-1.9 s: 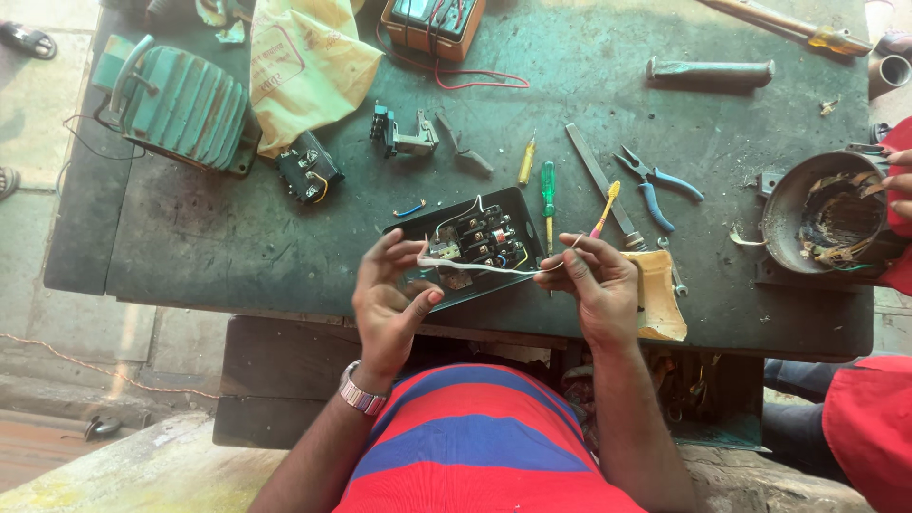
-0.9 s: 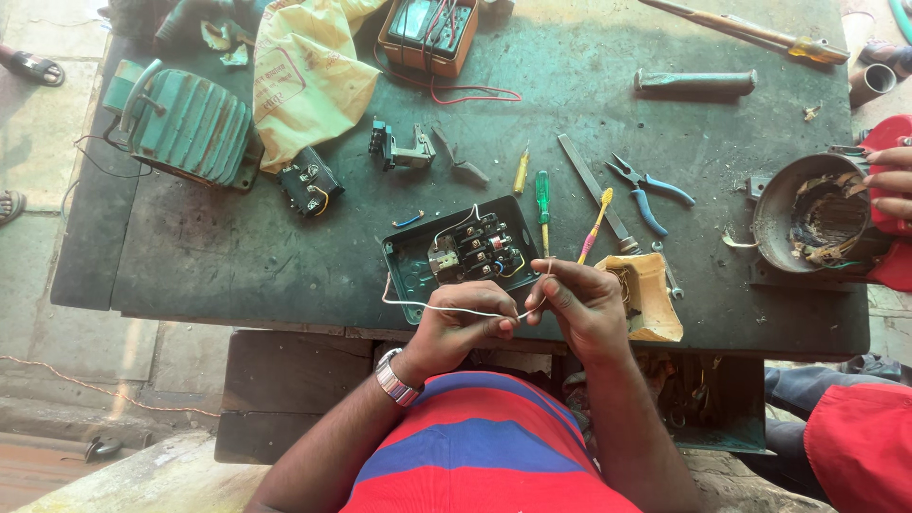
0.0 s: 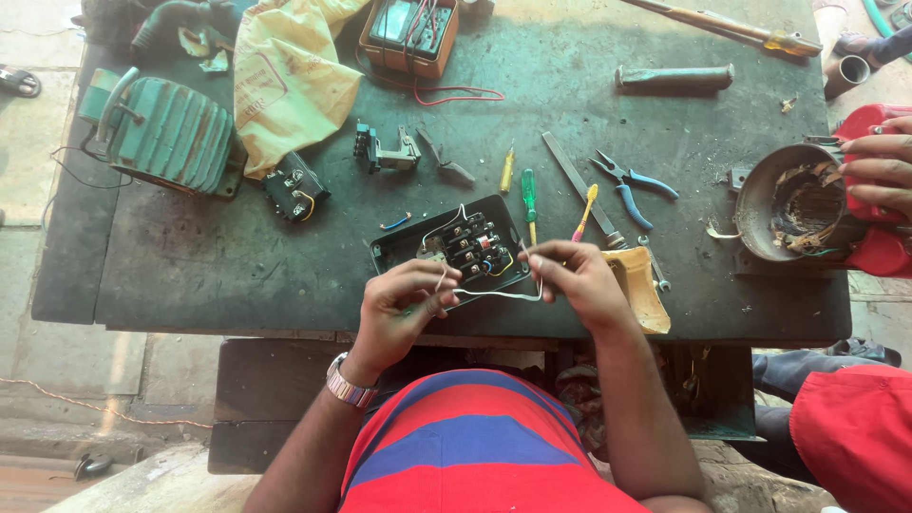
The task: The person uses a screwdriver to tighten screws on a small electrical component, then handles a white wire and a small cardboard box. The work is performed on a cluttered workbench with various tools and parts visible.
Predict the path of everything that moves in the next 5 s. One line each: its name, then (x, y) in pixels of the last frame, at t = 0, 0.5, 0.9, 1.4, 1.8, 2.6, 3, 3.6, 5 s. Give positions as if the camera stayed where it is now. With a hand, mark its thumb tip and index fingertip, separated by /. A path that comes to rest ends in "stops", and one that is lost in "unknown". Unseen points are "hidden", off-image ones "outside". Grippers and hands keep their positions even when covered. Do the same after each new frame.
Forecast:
white wire: (502, 294) (494, 280) (496, 276) stops
left hand: (448, 295)/(452, 290) (439, 302)/(435, 294) (434, 301)/(432, 297) (433, 298)/(433, 290) (431, 299)/(430, 299) (443, 295)/(435, 294) (440, 296)/(437, 292) (433, 296)/(425, 291) (433, 294)/(424, 292)
right hand: (533, 262)/(520, 256) (514, 236)/(515, 233) (506, 241)/(508, 234) (501, 224)/(500, 214) (498, 225)/(499, 218) (500, 230)/(498, 223) (494, 224)/(494, 218) (489, 219)/(497, 214) (499, 232)/(506, 232)

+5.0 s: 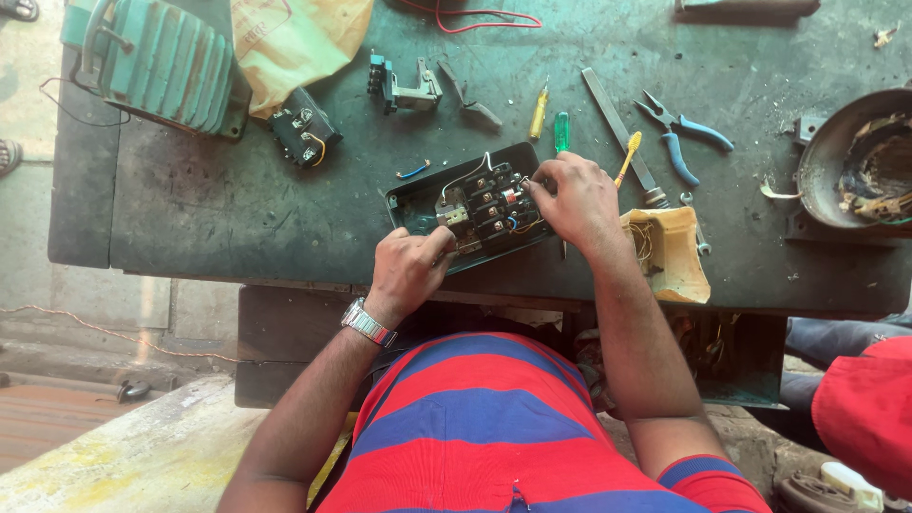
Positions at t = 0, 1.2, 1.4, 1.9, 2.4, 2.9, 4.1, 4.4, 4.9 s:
left hand: (454, 250)/(444, 248) (453, 253)/(447, 249) (454, 253)/(446, 250) (455, 250)/(446, 252) (457, 251)/(444, 245) (462, 252)/(450, 226) (464, 250)/(459, 207) stops
right hand: (529, 184)/(536, 184) (525, 185)/(533, 185) (524, 186)/(533, 185) (524, 185)/(533, 184) (466, 257)/(470, 251) (466, 252)/(469, 251) stops

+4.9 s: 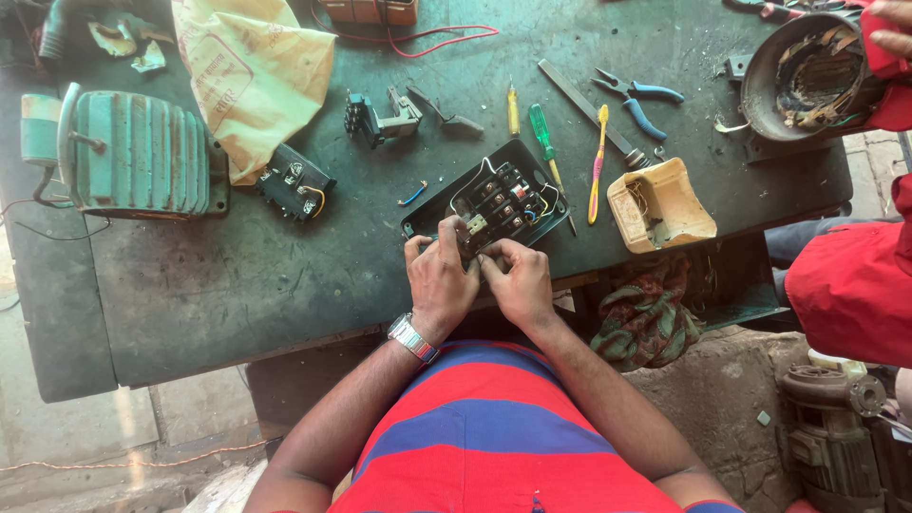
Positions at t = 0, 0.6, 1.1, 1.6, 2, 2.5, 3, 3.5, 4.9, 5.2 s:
white wire: (540, 218) (544, 217) (542, 217) (543, 216) (543, 216) (546, 213) (549, 210) (552, 202) hidden hidden
green-handled screwdriver: (550, 158) (550, 158) (550, 158) (550, 158) (550, 158) (550, 158) (550, 158) (558, 107) (519, 203) (517, 203)
left hand: (475, 257)/(460, 215) (469, 257)/(460, 218) (472, 251)/(464, 218) (477, 258)/(464, 222) (475, 258)/(464, 225) (474, 256)/(463, 224) (474, 256)/(463, 231) (473, 255)/(458, 229) (478, 248)/(483, 232) (478, 248)/(481, 232)
right hand: (479, 253)/(479, 253) (476, 255)/(485, 242) (473, 252)/(481, 247) (482, 259)/(484, 251) (481, 259)/(482, 252) (482, 254)/(488, 253) (575, 188)/(579, 191) (535, 112)/(542, 46) (510, 209)/(533, 169) (506, 214)/(528, 175)

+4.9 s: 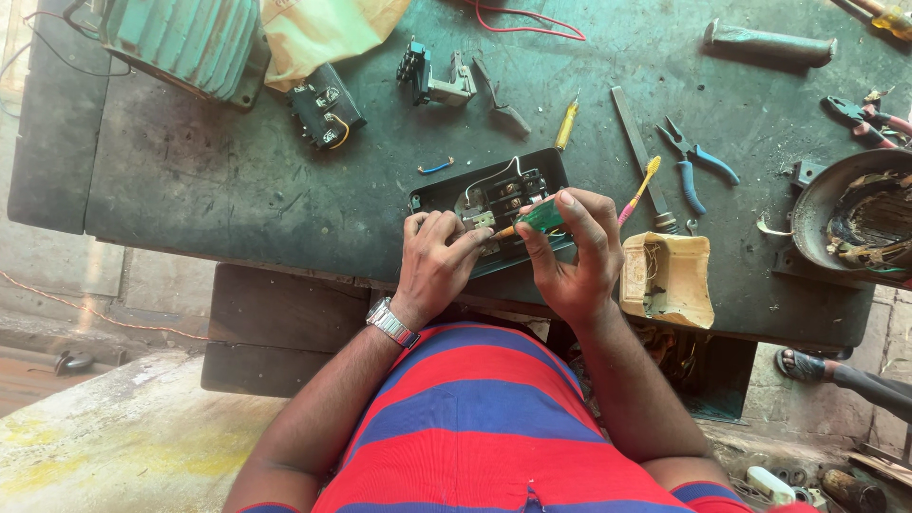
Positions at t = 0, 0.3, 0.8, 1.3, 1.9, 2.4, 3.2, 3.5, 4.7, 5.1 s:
green-handled screwdriver: (524, 224) (522, 223) (510, 235) (501, 239) (497, 246) (496, 246) (495, 245) (496, 243) stops
left hand: (479, 247)/(489, 234) (479, 247)/(488, 233) (479, 247)/(487, 234) (477, 246)/(470, 220) (475, 248)/(471, 204) (470, 248)/(464, 194) (471, 249)/(460, 186) (463, 261)/(457, 192) (422, 202)/(449, 233) (417, 198)/(450, 231)
right hand: (522, 223)/(558, 195) (516, 226)/(551, 199) (500, 243)/(529, 215) (519, 252)/(513, 210) (513, 245)/(498, 221) (516, 248)/(500, 229) (508, 251)/(493, 231) (521, 244)/(499, 218) (527, 232)/(499, 211) (525, 235)/(499, 215)

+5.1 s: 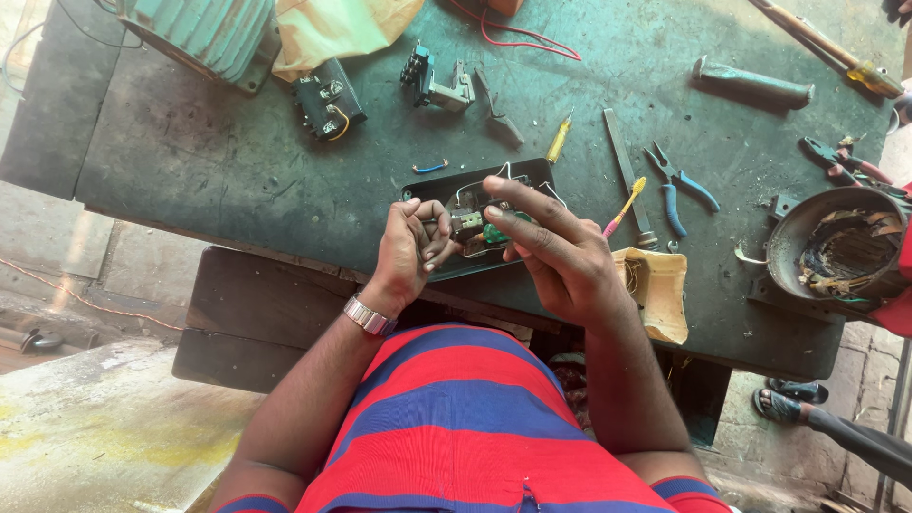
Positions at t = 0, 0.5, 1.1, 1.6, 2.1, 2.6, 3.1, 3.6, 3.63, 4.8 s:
green-handled screwdriver: (490, 234) (492, 231) (485, 246) (498, 242) (479, 251) (478, 252) (492, 243) (505, 235) (517, 234) (580, 227)
left hand: (413, 197)/(442, 232) (410, 190)/(447, 218) (421, 183)/(453, 221) (425, 185)/(458, 218) (459, 186)/(480, 222) (437, 181)/(471, 216) (434, 183)/(468, 214) (458, 201)/(471, 209) (462, 210)/(472, 212) (465, 255)/(488, 205)
right hand: (514, 233)/(491, 208) (497, 226)/(491, 199) (490, 240)/(481, 229) (513, 223)/(504, 207) (519, 231)/(536, 261) (529, 220)/(525, 256) (537, 201)/(521, 239) (573, 183)/(551, 213) (599, 191)/(573, 217) (557, 210)/(562, 205)

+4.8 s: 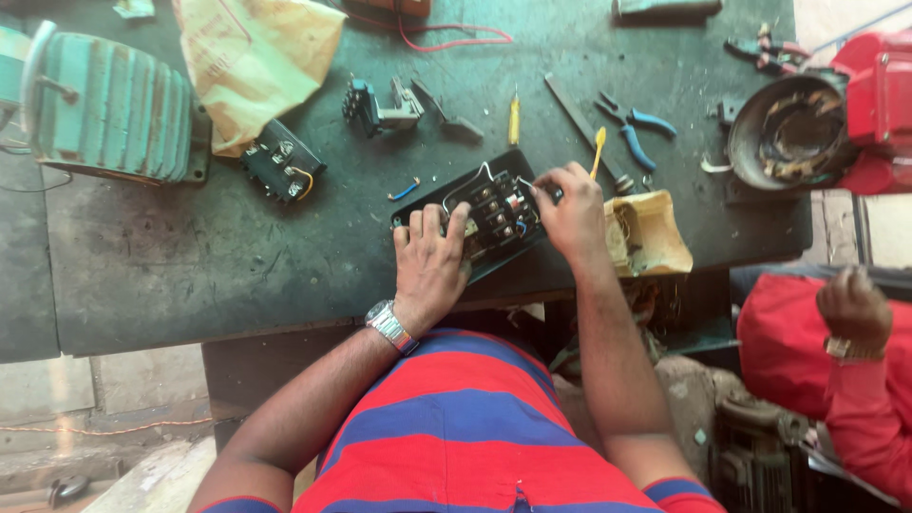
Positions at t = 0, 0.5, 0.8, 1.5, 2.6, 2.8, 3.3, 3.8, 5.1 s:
white wire: (529, 187) (524, 227) (524, 227) (524, 227) (445, 253) stops
black starter box with contactor: (473, 218) (470, 217) (485, 224) (452, 233) (477, 227) (478, 228) (475, 227) (480, 240) (483, 242)
green-handled screwdriver: (556, 194) (541, 191) (580, 190) (509, 265) (515, 194) (516, 196) (507, 192) (516, 165) (506, 149)
small tan open box: (648, 234) (654, 231) (668, 234) (648, 237) stops
left hand: (458, 257)/(464, 204) (457, 257)/(461, 205) (450, 263)/(444, 196) (410, 250)/(392, 261) (421, 226)/(420, 215) (414, 220)/(419, 214) (412, 233)/(420, 221) (414, 248)/(427, 226) (405, 234)/(417, 216)
right hand: (529, 186)/(532, 180) (524, 187)/(526, 181) (550, 178)/(559, 173) (486, 257)/(495, 248) (505, 190)/(499, 178) (507, 191)/(498, 179) (488, 177)/(480, 168) (443, 197)/(433, 194) (436, 211)/(439, 210)

